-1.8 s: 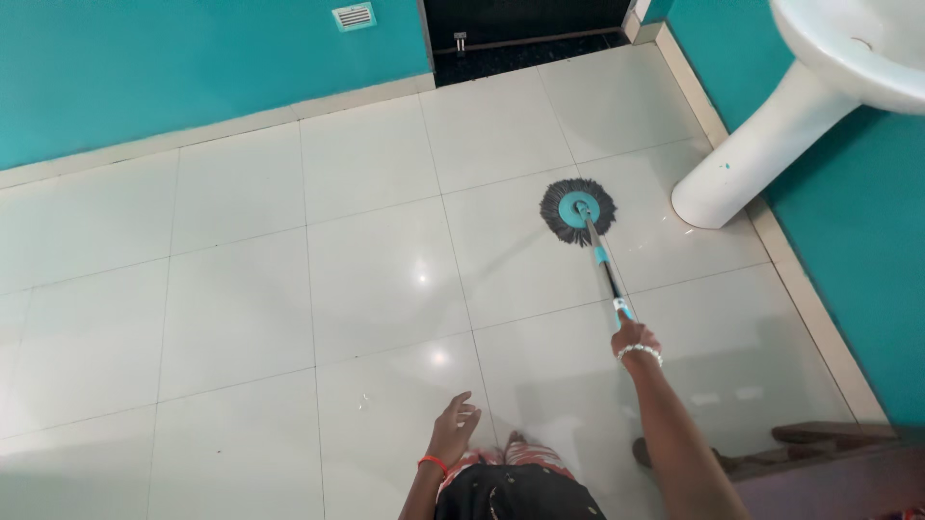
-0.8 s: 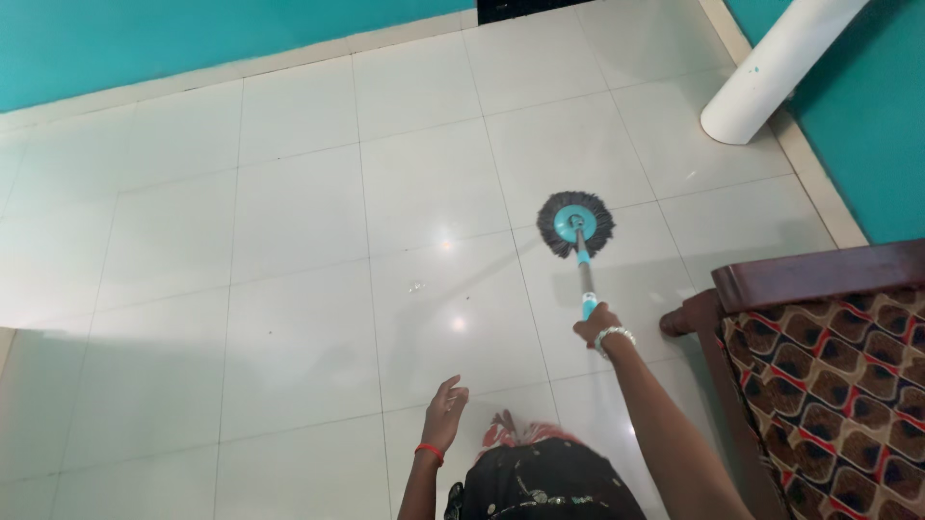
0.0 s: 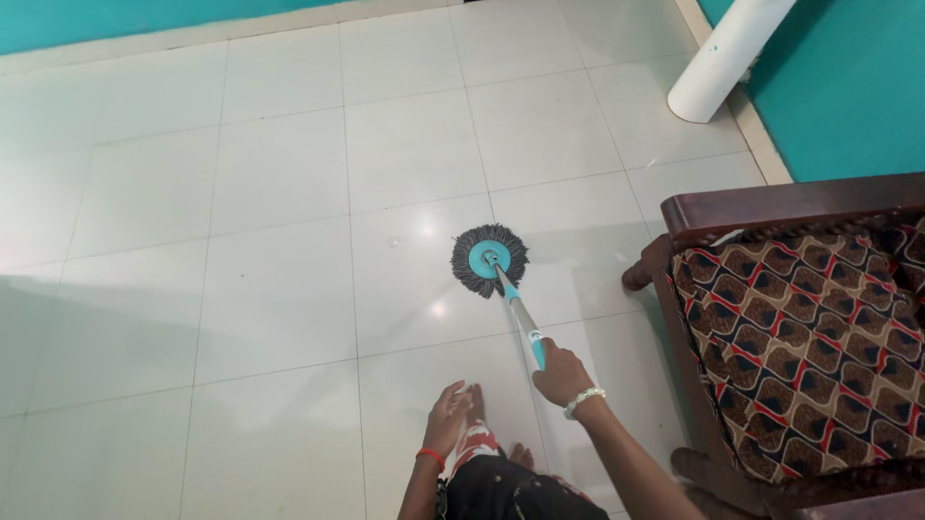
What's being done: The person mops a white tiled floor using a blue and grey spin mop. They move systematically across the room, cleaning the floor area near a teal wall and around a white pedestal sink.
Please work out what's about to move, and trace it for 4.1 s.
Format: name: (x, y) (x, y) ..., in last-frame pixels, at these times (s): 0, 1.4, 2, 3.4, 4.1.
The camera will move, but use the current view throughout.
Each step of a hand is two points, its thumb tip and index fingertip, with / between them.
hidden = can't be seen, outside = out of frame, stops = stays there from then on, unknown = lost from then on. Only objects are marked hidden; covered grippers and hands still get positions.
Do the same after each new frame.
blue and grey spin mop: (493, 263) (486, 99) (490, 66) (437, 196) (442, 286)
left hand: (468, 398)/(464, 382) (410, 266)/(407, 262) (397, 232)/(393, 231) (415, 340)/(412, 331) (444, 420)/(442, 407)
right hand: (544, 375)/(548, 347) (499, 173)/(498, 160) (526, 149)/(529, 137) (483, 312)/(487, 287) (501, 383)/(499, 363)

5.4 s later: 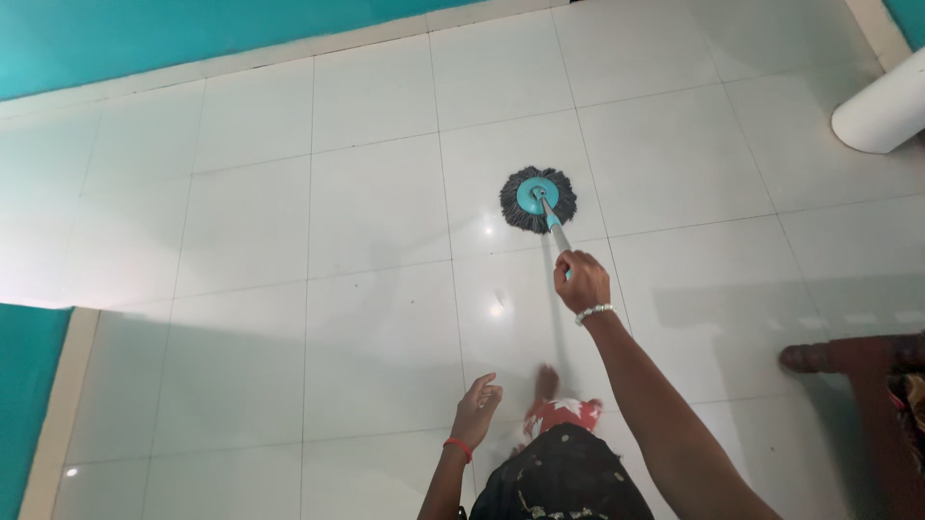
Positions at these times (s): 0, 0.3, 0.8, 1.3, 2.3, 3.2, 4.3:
blue and grey spin mop: (541, 199) (542, 149) (542, 90) (535, 43) (497, 80) (503, 230) (533, 342)
left hand: (499, 391)/(493, 377) (493, 343)/(487, 332) (503, 267)/(498, 262) (496, 202)/(490, 201) (522, 221)/(513, 212) (596, 339)/(591, 307) (639, 460)/(631, 437)
right hand: (564, 264)/(562, 267) (557, 218)/(557, 220) (578, 166)/(578, 167) (580, 128)/(583, 124) (555, 183)/(559, 171) (592, 343)/(597, 319) (630, 485)/(628, 478)

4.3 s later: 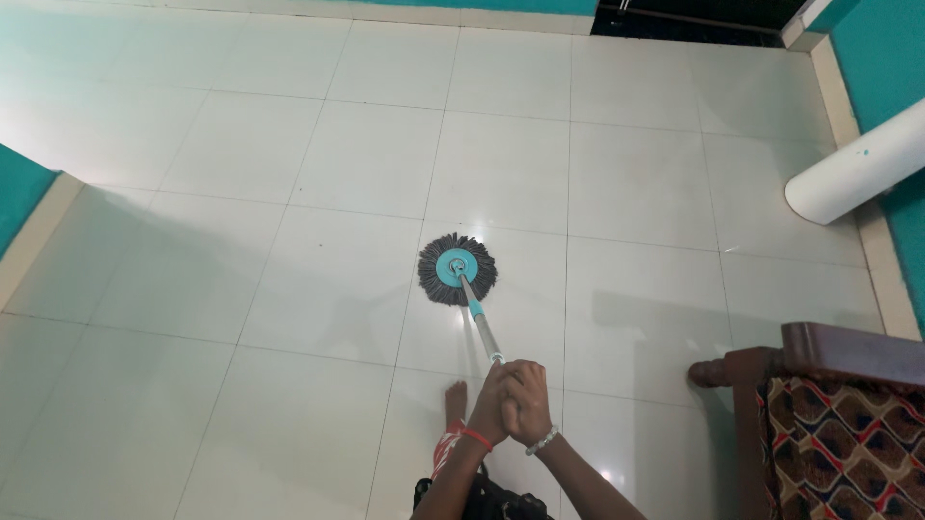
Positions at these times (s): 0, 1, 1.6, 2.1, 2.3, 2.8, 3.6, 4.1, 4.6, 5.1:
blue and grey spin mop: (460, 272) (425, 118) (420, 59) (403, 8) outside outside (353, 62) (359, 121) (332, 183) (318, 227)
left hand: (529, 396)/(527, 376) (472, 217)/(477, 208) (456, 146)/(463, 139) (439, 84)/(442, 81) (428, 69)/(431, 58) (401, 70)/(406, 67) (387, 165)/(392, 156) (400, 236)/(405, 213) (382, 291)/(386, 278) (378, 347)/(379, 335)
right hand: (506, 399)/(507, 394) (455, 194)/(450, 184) (445, 112)/(438, 106) (425, 52)/(421, 51) (410, 42)/(414, 36) (412, 73)/(416, 70) (346, 123)/(348, 111) (353, 189)/(349, 184) (328, 260)/(322, 248) (319, 330)/(306, 319)

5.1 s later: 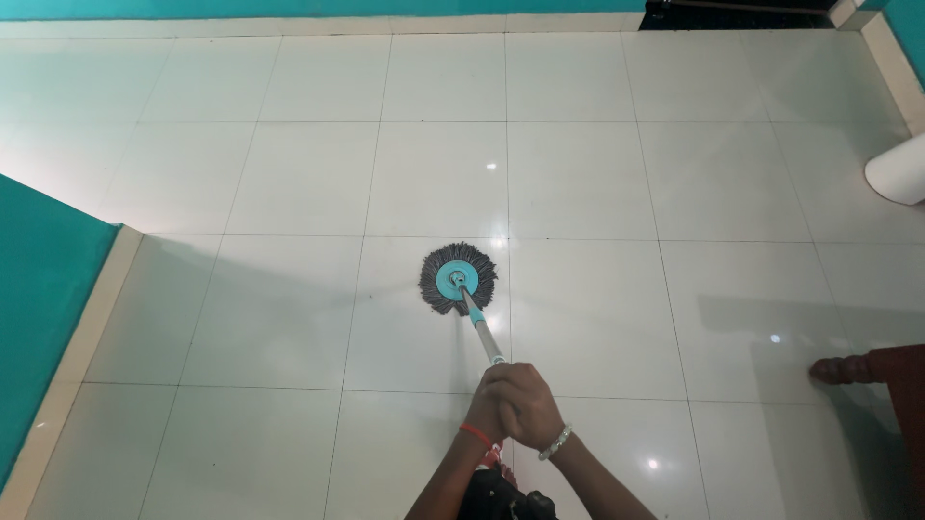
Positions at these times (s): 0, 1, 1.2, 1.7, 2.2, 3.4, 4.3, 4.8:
blue and grey spin mop: (460, 282) (407, 166) (396, 145) (401, 95) (409, 58) (414, 38) (351, 91) (337, 146)
left hand: (528, 400)/(527, 387) (433, 268)/(434, 250) (417, 243)/(420, 226) (432, 181)/(437, 163) (442, 129)/(442, 120) (423, 127)/(424, 112) (381, 180)/(379, 167) (372, 233)/(373, 220)
right hand: (506, 403)/(490, 392) (407, 267)/(403, 261) (390, 232)/(387, 229) (414, 160)/(410, 155) (429, 97)/(426, 94) (442, 111)/(445, 86) (360, 155)/(363, 145) (333, 207)/(332, 207)

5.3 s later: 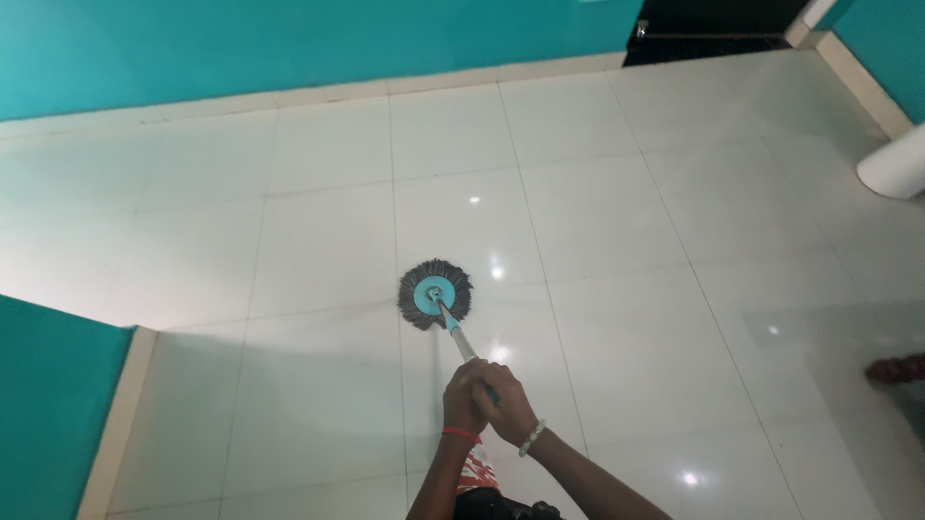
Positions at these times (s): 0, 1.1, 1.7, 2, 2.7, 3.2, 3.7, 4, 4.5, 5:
blue and grey spin mop: (437, 298) (421, 257) (399, 180) (389, 153) (371, 96) (362, 73) (361, 80) (362, 100) (343, 161) (342, 202)
left hand: (490, 380)/(488, 365) (479, 342)/(479, 325) (449, 272)/(444, 243) (437, 244)/(428, 221) (424, 193)/(416, 189) (403, 165)/(394, 152) (371, 173)/(366, 155) (375, 194)/(369, 174) (373, 275)/(367, 257) (375, 326)/(374, 320)
right hand: (476, 386)/(471, 380) (463, 344)/(459, 338) (445, 255)/(439, 252) (427, 232)/(421, 227) (398, 159)/(394, 158) (377, 130)/(375, 126) (405, 137)/(405, 136) (392, 156)/(392, 156) (340, 252)/(344, 239) (337, 304)/(332, 296)

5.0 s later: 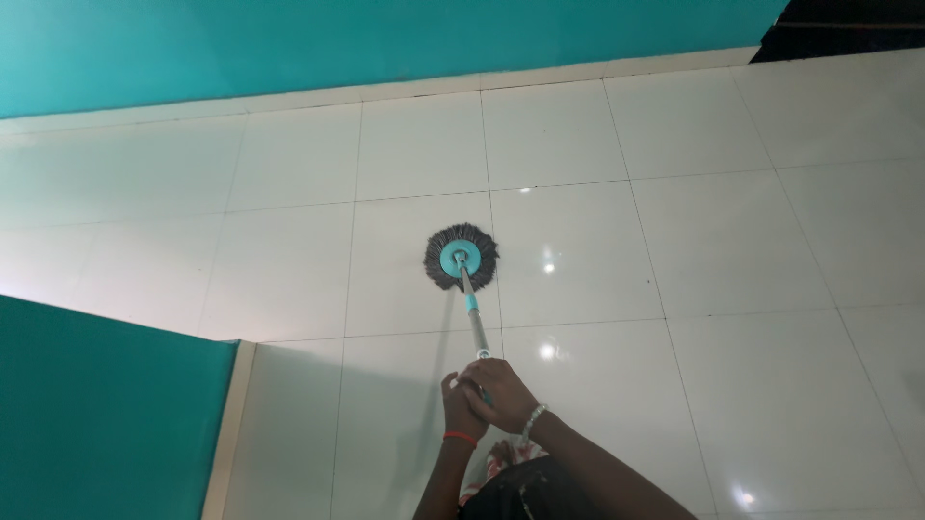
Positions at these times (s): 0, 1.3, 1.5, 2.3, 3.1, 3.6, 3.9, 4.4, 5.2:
blue and grey spin mop: (461, 260) (511, 440) (500, 389) (469, 245) (479, 188) (484, 153) (484, 140) (468, 175) (436, 256)
left hand: (489, 396)/(487, 388) outside/(538, 507) (524, 491)/(531, 471) (516, 392)/(499, 361) (554, 345)/(539, 332) (537, 315)/(525, 306) (539, 322)/(528, 314) (535, 336)/(526, 327) (477, 364)/(490, 360)
right hand: (469, 394)/(461, 381) outside outside (529, 356)/(527, 359) (537, 295)/(533, 295) (526, 249)/(524, 243) (523, 232)/(517, 221) (529, 275)/(520, 267) (487, 362)/(479, 356)

